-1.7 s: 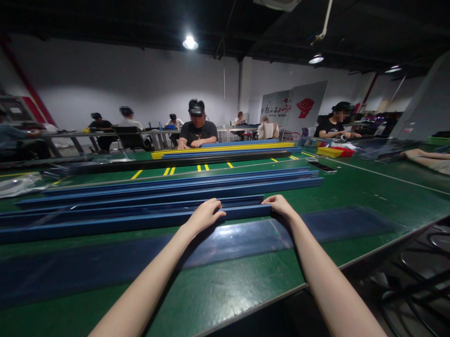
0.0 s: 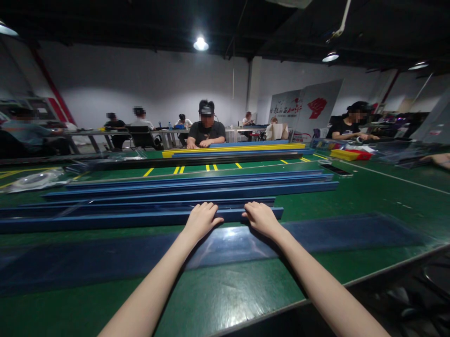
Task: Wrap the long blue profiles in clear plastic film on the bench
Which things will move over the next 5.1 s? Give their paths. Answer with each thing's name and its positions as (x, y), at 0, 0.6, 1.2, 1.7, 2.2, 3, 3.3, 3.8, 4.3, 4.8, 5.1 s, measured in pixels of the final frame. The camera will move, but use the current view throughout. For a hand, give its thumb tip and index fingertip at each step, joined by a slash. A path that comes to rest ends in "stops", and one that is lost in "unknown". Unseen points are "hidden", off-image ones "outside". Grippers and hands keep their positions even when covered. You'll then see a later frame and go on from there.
right hand: (244, 214)/(247, 216) (254, 213)/(256, 217) (260, 212)/(264, 216) (255, 212)/(259, 213) (251, 212)/(255, 214) (251, 213)/(251, 210) (248, 214)/(247, 210) (246, 214)/(247, 211) (243, 214)/(244, 211) (245, 212)/(249, 210) (247, 212)/(255, 210)

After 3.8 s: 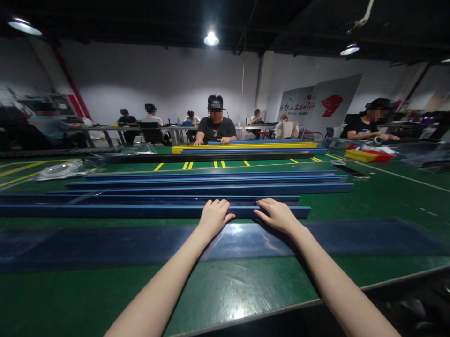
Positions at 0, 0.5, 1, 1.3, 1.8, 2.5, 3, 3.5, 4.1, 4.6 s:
long blue channel profile: (150, 207) (149, 207) (150, 207) (149, 206) (150, 207) (150, 207) (151, 207) (157, 207) (166, 207) (166, 208)
right hand: (255, 211)/(256, 208) (252, 212)/(252, 209) (254, 210)/(258, 209) (256, 209)/(264, 209) (254, 210)/(257, 211) (241, 206)/(245, 210) (239, 199)/(243, 206) (254, 198)/(258, 208) (266, 195)/(269, 206) (255, 195)/(258, 205)

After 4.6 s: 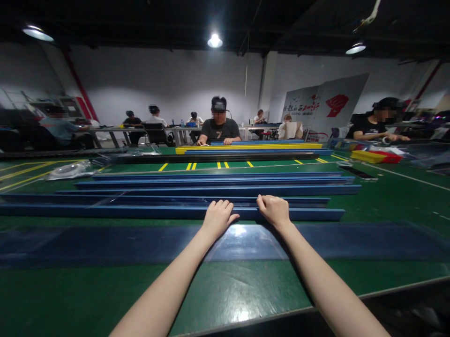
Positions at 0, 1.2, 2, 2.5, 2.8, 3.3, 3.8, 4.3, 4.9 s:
long blue channel profile: (170, 208) (170, 207) (170, 208) (170, 208) (170, 208) (170, 207) (170, 207) (177, 207) (188, 205)
right hand: (259, 196)/(262, 206) (258, 197)/(260, 207) (243, 211)/(248, 212) (247, 215)/(250, 211) (247, 216)/(250, 211) (249, 213)/(259, 210) (246, 214)/(250, 211) (262, 212)/(268, 211) (265, 210)/(275, 211)

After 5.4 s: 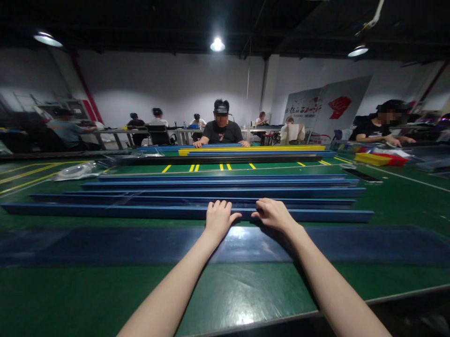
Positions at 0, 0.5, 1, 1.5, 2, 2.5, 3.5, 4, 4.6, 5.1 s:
long blue channel profile: (190, 207) (204, 208) stops
right hand: (253, 214)/(259, 213) (267, 212)/(274, 214) (267, 213)/(274, 214) (267, 213)/(273, 214) (267, 213)/(273, 214) (267, 213)/(273, 214) (267, 213)/(273, 214) (255, 218)/(254, 211) (256, 215)/(256, 212) (258, 213)/(260, 213)

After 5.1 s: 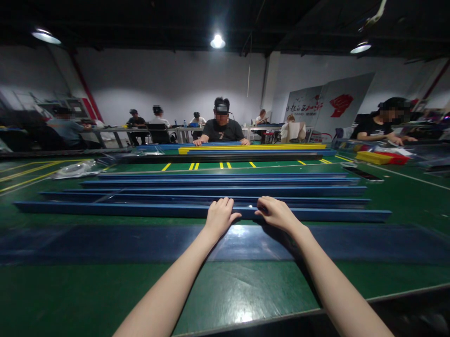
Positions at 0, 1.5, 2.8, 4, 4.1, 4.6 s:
long blue channel profile: (204, 207) (220, 207) (222, 207) (232, 208) stops
right hand: (257, 212)/(260, 211) (276, 210)/(278, 211) (252, 210)/(259, 210) (251, 209)/(258, 210) (251, 209)/(258, 210) (254, 209)/(261, 211)

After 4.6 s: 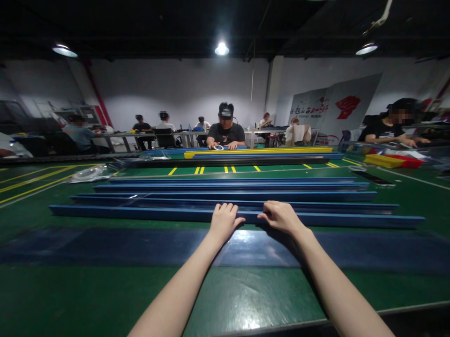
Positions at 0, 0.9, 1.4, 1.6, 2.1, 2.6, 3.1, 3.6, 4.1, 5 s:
long blue channel profile: (235, 212) (245, 213) (247, 212) (248, 212) (248, 212) (247, 212) (248, 212) (249, 212) (248, 212) (264, 212)
right hand: (259, 214)/(266, 216) (266, 217)/(272, 217) (267, 216)/(269, 216) (272, 215)/(275, 215) (272, 215)/(275, 216) (266, 216)/(272, 218) (267, 216)/(271, 218) (263, 217)/(266, 215) (260, 216)/(262, 213) (272, 215)/(274, 218)

